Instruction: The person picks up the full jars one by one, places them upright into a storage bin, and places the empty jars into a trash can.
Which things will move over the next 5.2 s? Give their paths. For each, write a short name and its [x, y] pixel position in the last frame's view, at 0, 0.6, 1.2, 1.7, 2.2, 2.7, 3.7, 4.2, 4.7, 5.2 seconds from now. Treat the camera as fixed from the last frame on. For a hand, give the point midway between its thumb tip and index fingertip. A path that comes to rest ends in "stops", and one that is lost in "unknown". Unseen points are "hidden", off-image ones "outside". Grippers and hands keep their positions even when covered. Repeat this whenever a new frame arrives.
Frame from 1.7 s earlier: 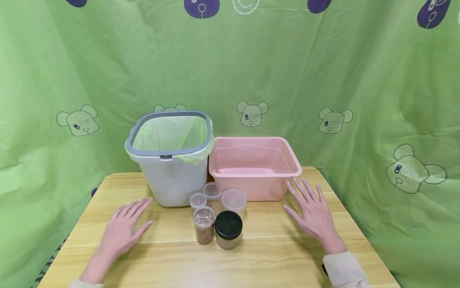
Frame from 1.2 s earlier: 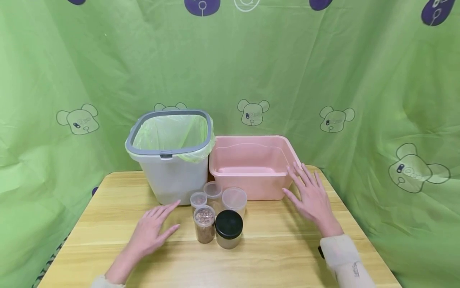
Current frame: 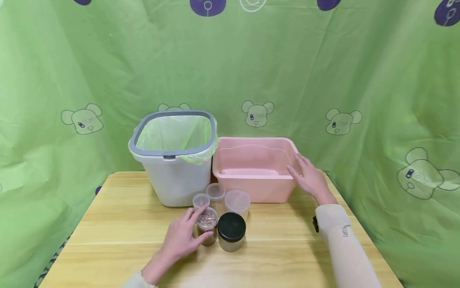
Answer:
wide clear jar of brown grains: [208, 226] [208, 227] [206, 222] [205, 209] [211, 193] [224, 180] [238, 163] [238, 166] [236, 170] [237, 172]
left hand: [222, 217] [222, 218] [220, 212] [219, 201] [225, 183] [238, 169] [251, 154] [251, 156] [250, 161] [248, 165]
right hand: [302, 158] [302, 159] [302, 159] [304, 161] [304, 162] [306, 167] [307, 171] stops

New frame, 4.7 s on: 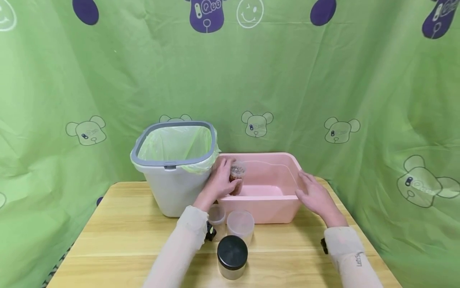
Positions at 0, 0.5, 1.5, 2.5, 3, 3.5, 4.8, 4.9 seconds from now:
wide clear jar of brown grains: [236, 178] [238, 180] [239, 188] stops
slim clear jar of brown grains: [197, 214] [197, 214] [197, 214] [197, 214] [197, 214] [197, 214] [200, 228] [201, 228]
left hand: [250, 169] [248, 173] [249, 183] [247, 185] [251, 184] [255, 185] [214, 218] [214, 218]

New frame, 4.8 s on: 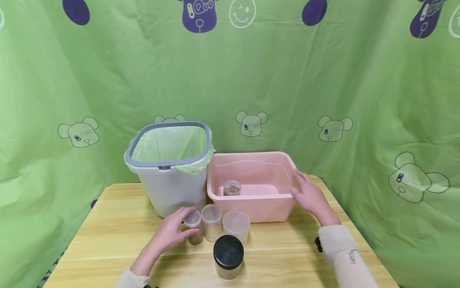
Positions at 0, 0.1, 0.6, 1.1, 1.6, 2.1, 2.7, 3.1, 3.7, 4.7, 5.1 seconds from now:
slim clear jar of brown grains: [193, 227] [194, 227] [193, 218] [201, 202] [220, 188] [242, 175] [254, 176] [255, 181] [253, 185] [251, 188] [251, 188]
left hand: [210, 218] [210, 218] [210, 207] [219, 192] [238, 176] [259, 163] [270, 165] [271, 175] [268, 183] [263, 187] [263, 187]

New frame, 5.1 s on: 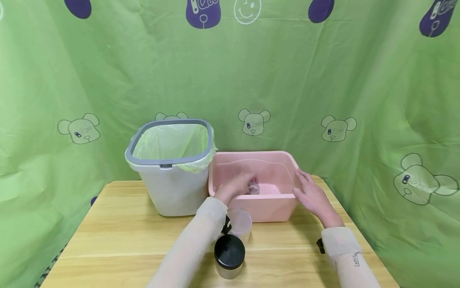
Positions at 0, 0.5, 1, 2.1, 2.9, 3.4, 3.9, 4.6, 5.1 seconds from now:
left hand: [265, 187] [266, 186] [265, 186] [269, 186] [237, 204] [232, 196] [167, 144] [153, 149] [151, 149]

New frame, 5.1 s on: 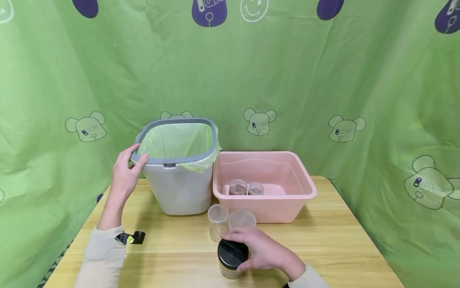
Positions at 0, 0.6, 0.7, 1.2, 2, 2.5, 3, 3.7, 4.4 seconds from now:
wide empty jar with translucent lid: [242, 221] [242, 221] [242, 221] [242, 224] [241, 226] [244, 221] [247, 222] [249, 215] [245, 183]
left hand: [156, 148] [155, 148] [155, 148] [156, 148] [158, 154] [158, 158] [155, 163] stops
right hand: [240, 250] [239, 248] [242, 238] [252, 220] [254, 220] [258, 213] [261, 213] [267, 205] [268, 172]

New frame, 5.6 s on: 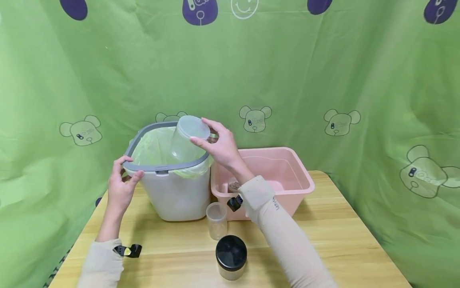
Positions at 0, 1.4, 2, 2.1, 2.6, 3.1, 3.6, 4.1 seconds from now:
wide empty jar with translucent lid: [189, 138] [191, 151] hidden hidden hidden hidden hidden hidden
empty jar with black lid: [231, 258] [231, 258] [231, 258] [231, 258] [231, 258] [231, 258] [231, 257] [230, 230]
right hand: [209, 128] [207, 143] [207, 143] [207, 143] [222, 159] [239, 234] [237, 249] [240, 218]

